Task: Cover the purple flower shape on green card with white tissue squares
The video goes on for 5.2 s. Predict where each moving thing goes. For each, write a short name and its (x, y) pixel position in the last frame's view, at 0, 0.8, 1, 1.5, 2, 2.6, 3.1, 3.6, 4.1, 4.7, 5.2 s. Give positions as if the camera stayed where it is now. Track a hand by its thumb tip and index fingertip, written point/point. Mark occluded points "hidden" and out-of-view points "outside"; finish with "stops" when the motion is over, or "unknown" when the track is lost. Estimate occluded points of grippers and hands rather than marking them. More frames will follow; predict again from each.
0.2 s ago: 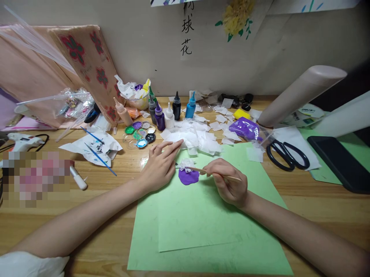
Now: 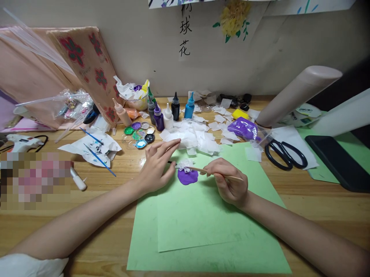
wooden craft stick: (215, 173) (207, 171) (207, 171) (208, 170) (208, 170) (219, 185) (207, 188) (205, 174) (208, 178) (205, 177) (208, 178)
white tissue square: hidden (192, 190) (178, 193) (178, 193) (185, 184) (183, 172) (180, 172) (181, 170) (180, 170) (180, 170) hidden
left hand: (173, 162)/(183, 144) (169, 200)/(191, 196) (167, 184)/(186, 189) (177, 192)/(173, 189) (180, 179)/(176, 179) (178, 167)/(174, 168) (178, 168)/(175, 168) (176, 164)/(172, 170) stops
right hand: (214, 175)/(208, 174) (206, 173)/(199, 173) (205, 172)/(199, 171) (206, 172)/(200, 170) (205, 171)/(200, 170) (217, 187)/(205, 184) (202, 186)/(195, 187) (202, 174)/(196, 175) (205, 179)/(199, 180) (202, 176)/(195, 176) (205, 178)/(199, 179)

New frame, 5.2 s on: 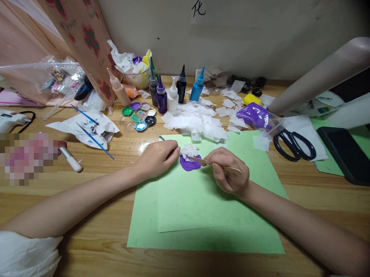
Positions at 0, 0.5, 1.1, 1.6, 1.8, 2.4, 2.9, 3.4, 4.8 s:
wooden craft stick: (216, 165) (214, 163) (227, 163) (227, 158) (226, 159) (228, 150) (222, 150) (220, 154) (219, 152)
white tissue square: hidden hidden hidden hidden hidden hidden (193, 183) (190, 178) (187, 167)
left hand: (178, 149)/(173, 157) (178, 149)/(173, 157) (178, 143)/(183, 134) (181, 147)/(186, 127) (183, 147)/(188, 131) (166, 136)/(176, 115) (179, 187)/(199, 185) (180, 171)/(194, 179) (180, 156)/(191, 166)
right hand: (211, 164)/(205, 165) (209, 162)/(203, 162) (223, 162)/(215, 161) (224, 157)/(216, 156) (225, 157)/(217, 156) (232, 146)/(222, 149) (224, 146)/(215, 153) (222, 150)/(213, 157) (220, 151)/(212, 154)

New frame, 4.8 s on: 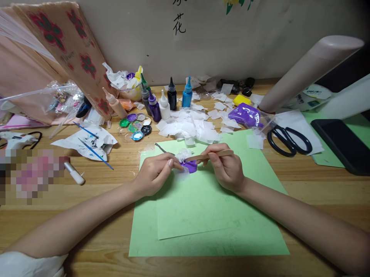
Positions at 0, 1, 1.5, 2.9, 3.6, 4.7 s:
wooden craft stick: (209, 155) (211, 166) (208, 152) (216, 153) (206, 166) (209, 161)
white tissue square: (182, 172) (185, 164) (186, 158) hidden hidden hidden
white tissue square: hidden hidden hidden hidden (154, 181) (181, 171)
left hand: (173, 162)/(185, 171) (178, 163)/(189, 160) (171, 155)/(175, 163) (171, 153)/(173, 129) (163, 158)/(166, 161) (176, 168)/(174, 166)
right hand: (210, 154)/(204, 158) (206, 166)/(201, 166) (207, 150)/(203, 157) (219, 150)/(210, 156) (204, 165)/(198, 168) (208, 161)/(202, 161)

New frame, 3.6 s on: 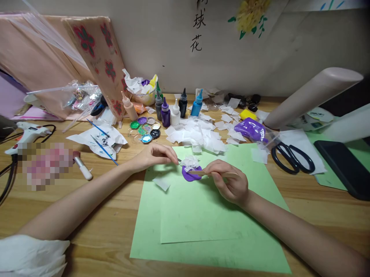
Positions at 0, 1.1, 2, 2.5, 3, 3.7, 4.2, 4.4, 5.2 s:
wooden craft stick: (214, 174) (217, 170) (211, 182) (212, 169) (212, 182) (218, 194) (209, 191) (211, 186) (215, 178)
white tissue square: (162, 183) (188, 176) (186, 169) (187, 165) hidden hidden hidden hidden hidden
left hand: (172, 162)/(175, 165) (183, 173)/(181, 171) (182, 164)/(180, 163) (180, 155)/(178, 161) (179, 159)/(181, 149) (175, 154)/(177, 141) (170, 151)/(175, 133) (167, 147)/(174, 140) (155, 133)/(156, 129)
right hand: (212, 173)/(206, 175) (215, 169)/(210, 169) (209, 182)/(201, 183) (211, 168)/(205, 170) (209, 183)/(201, 183) (216, 200)/(208, 195) (210, 194)/(199, 192) (209, 184)/(199, 184) (211, 177)/(203, 176)

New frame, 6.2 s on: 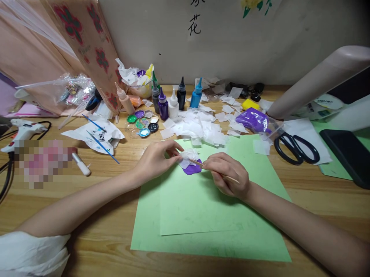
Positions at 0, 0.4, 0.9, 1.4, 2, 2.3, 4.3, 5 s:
wooden craft stick: (214, 171) (213, 188) (211, 178) (209, 168) (223, 180) (235, 165) hidden (211, 174)
left hand: (182, 158)/(182, 154) (176, 158)/(182, 154) (180, 157)/(183, 153) (181, 157)/(182, 152) (183, 158)/(185, 155) (185, 155)/(185, 155) (180, 161)/(179, 162) (181, 162)/(179, 161)
right hand: (212, 172)/(203, 169) (212, 191)/(202, 187) (207, 177)/(197, 177) (207, 167)/(197, 169) (222, 180)/(209, 179) (241, 165)/(226, 166) unknown

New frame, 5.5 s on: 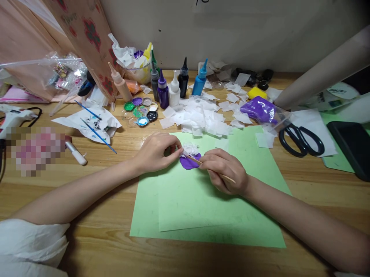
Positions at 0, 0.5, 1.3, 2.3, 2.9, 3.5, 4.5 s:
wooden craft stick: (211, 169) (218, 167) (210, 169) (217, 163) (222, 151) (231, 153) (226, 134)
left hand: (182, 151)/(178, 151) (178, 142)/(176, 148) (175, 138)/(174, 148) (175, 138)/(174, 147) (185, 153)/(183, 151) (183, 152)/(182, 151) (163, 126)/(163, 125)
right hand: (208, 169)/(198, 170) (212, 168)/(204, 167) (208, 167)/(200, 172) (213, 164)/(205, 164) (225, 150)/(215, 151) (239, 151)/(225, 152) (238, 126)/(226, 133)

